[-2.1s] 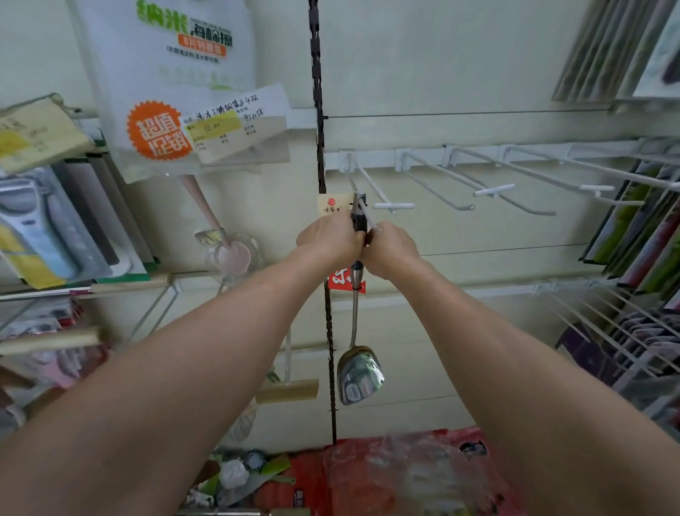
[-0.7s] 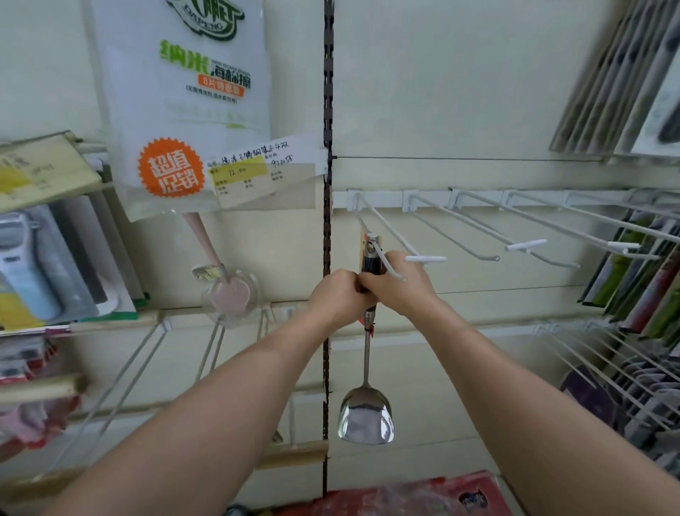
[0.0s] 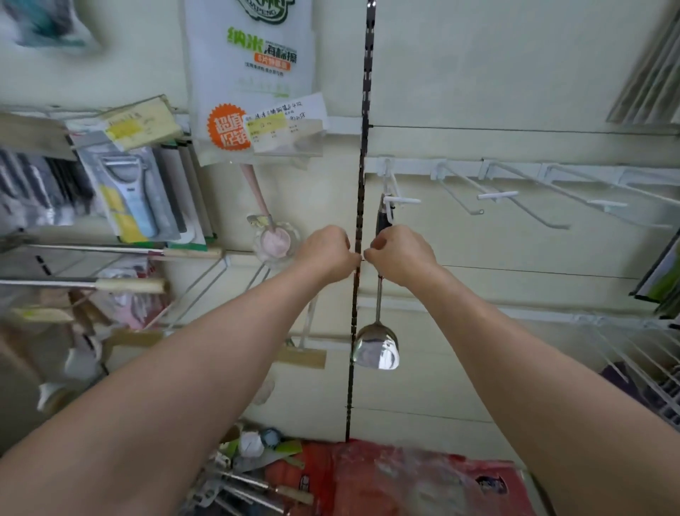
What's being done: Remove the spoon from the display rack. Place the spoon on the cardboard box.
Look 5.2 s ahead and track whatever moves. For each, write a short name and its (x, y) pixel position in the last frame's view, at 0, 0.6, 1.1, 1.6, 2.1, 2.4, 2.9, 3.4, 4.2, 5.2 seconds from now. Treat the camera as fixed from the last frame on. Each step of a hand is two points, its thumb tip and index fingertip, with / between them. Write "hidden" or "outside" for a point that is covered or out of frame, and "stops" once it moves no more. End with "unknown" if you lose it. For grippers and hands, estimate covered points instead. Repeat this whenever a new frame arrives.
steel spatula with black handle and red tag: hidden outside outside outside outside outside outside outside outside (143, 400)
left hand: (359, 249)/(346, 247) (187, 299)/(177, 307) outside outside outside outside outside outside outside (135, 362)/(117, 385)
right hand: (369, 250)/(370, 254) (234, 290)/(242, 294) outside/(23, 360) outside outside outside outside outside outside (124, 293)/(159, 281)

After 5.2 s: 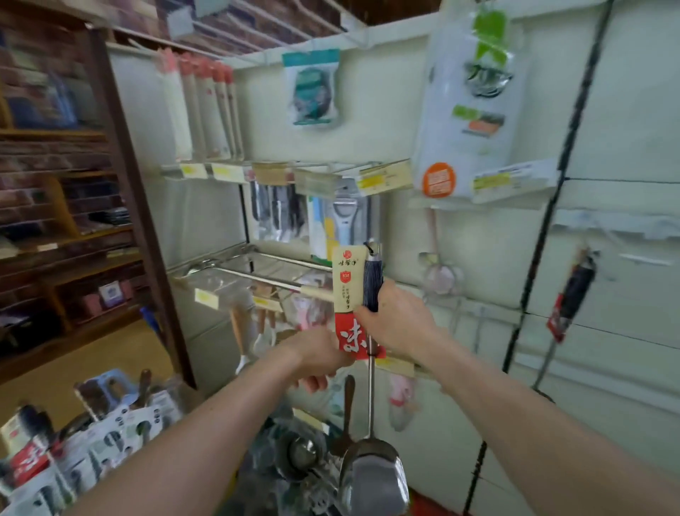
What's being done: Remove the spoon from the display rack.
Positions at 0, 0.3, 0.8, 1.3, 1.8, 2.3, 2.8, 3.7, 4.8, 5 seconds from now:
steel spatula with black handle and red tag: (371, 383) (439, 409) (533, 444) (565, 436) (550, 414) (555, 381) (550, 366) (549, 366) hidden hidden
left hand: (355, 353)/(339, 367) (426, 290)/(431, 294) (546, 307)/(571, 301) (608, 297)/(606, 295) (587, 275)/(583, 278) (579, 278)/(589, 286) (592, 286)/(581, 278) (531, 298)/(520, 290) (134, 355)/(132, 357) (47, 388)/(42, 394)
right hand: (357, 299)/(375, 295) (426, 342)/(431, 341) (532, 368)/(539, 370) (583, 346)/(605, 349) (569, 332)/(592, 338) (567, 312)/(579, 329) (571, 295)/(576, 312) (558, 302)/(567, 305) (161, 345)/(179, 344) (86, 373)/(104, 373)

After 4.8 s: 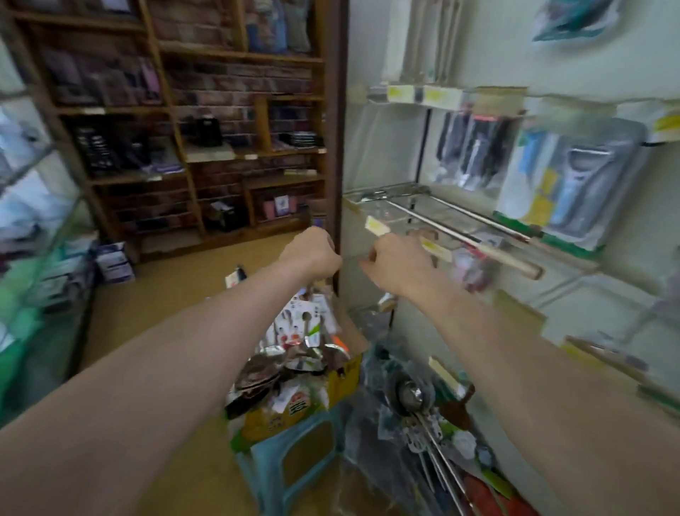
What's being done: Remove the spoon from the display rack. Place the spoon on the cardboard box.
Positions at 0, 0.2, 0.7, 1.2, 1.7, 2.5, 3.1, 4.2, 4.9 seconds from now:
steel spatula with black handle and red tag: (240, 279) (240, 279) (240, 279) (240, 279) (231, 295) (244, 274) (351, 290) outside outside
left hand: (337, 258)/(334, 259) (273, 263)/(269, 266) (208, 296)/(209, 303) (212, 304)/(213, 309) (216, 307)/(217, 311) (231, 289)/(230, 291) (318, 270)/(318, 273) outside outside
right hand: (363, 258)/(374, 261) (300, 261)/(309, 265) (244, 283)/(252, 288) (238, 288)/(245, 287) (243, 296)/(249, 295) (255, 269)/(260, 267) (348, 266)/(360, 261) outside outside

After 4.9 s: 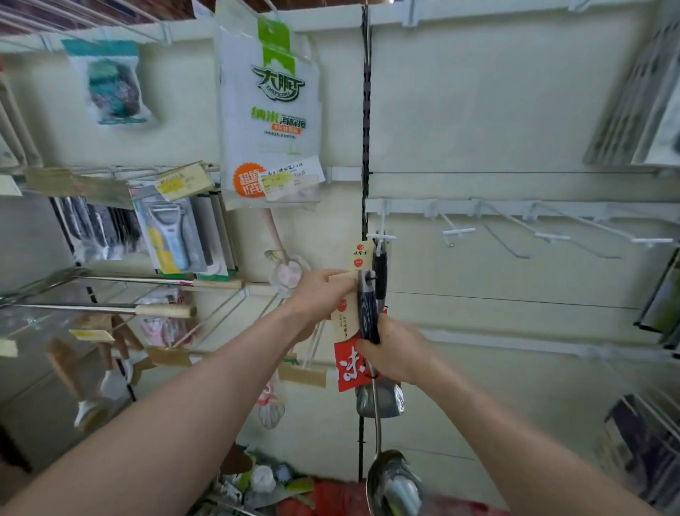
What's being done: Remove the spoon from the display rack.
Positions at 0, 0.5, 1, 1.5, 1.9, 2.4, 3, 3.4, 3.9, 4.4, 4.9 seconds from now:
steel spatula with black handle and red tag: (375, 396) (374, 392) (390, 393) (381, 386) (384, 383) (377, 381) (368, 378) (385, 367) (375, 340) stops
left hand: (362, 276)/(365, 283) (360, 282)/(379, 277) (364, 271)/(384, 269) (378, 265)/(391, 268) (372, 265)/(381, 270) (374, 263)/(381, 270) (371, 260)/(382, 265) (374, 259)/(370, 258) (353, 287)/(356, 288) (362, 288)/(358, 289) (334, 295)/(329, 295)
right hand: (357, 336)/(363, 335) (358, 328)/(365, 333) (370, 316)/(384, 321) (370, 312)/(388, 319) (370, 313)/(386, 319) (365, 313)/(384, 320) (359, 309)/(377, 314) (372, 307)/(389, 305) (370, 290)/(378, 298) (368, 286)/(377, 293) (363, 285)/(368, 292)

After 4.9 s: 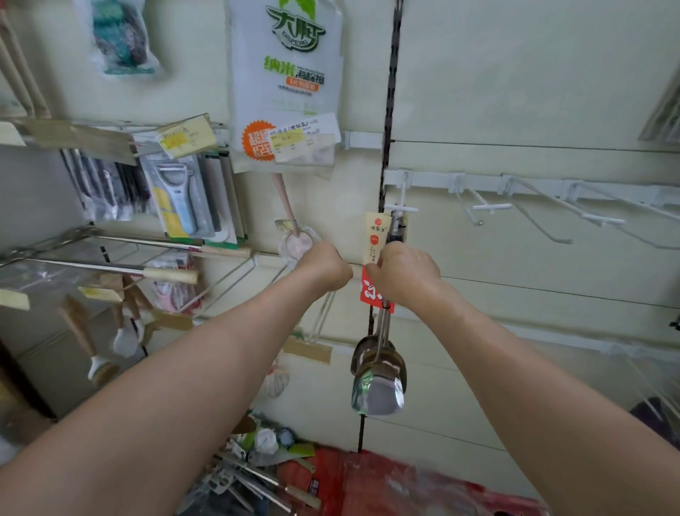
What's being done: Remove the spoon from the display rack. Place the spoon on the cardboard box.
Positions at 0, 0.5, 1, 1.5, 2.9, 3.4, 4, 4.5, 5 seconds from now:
left hand: (344, 270)/(339, 270) (192, 303)/(193, 305) outside outside outside outside outside outside outside
right hand: (376, 261)/(381, 269) (227, 291)/(238, 297) outside/(6, 371) outside outside outside outside outside outside

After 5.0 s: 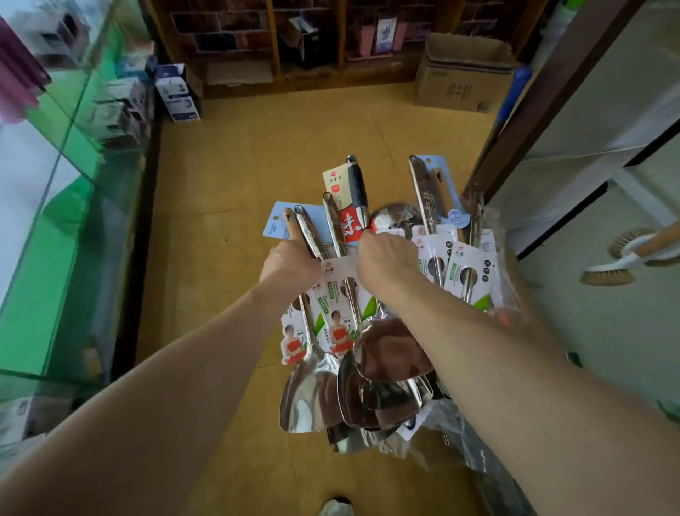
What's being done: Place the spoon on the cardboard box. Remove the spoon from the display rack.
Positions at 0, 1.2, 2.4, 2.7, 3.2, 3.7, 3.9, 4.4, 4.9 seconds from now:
steel spatula with black handle and red tag: (374, 271) (422, 223) hidden hidden hidden hidden hidden hidden hidden
left hand: (302, 263)/(308, 271) (337, 214)/(343, 218) unknown
right hand: (377, 253)/(370, 243) (411, 135)/(433, 112) unknown

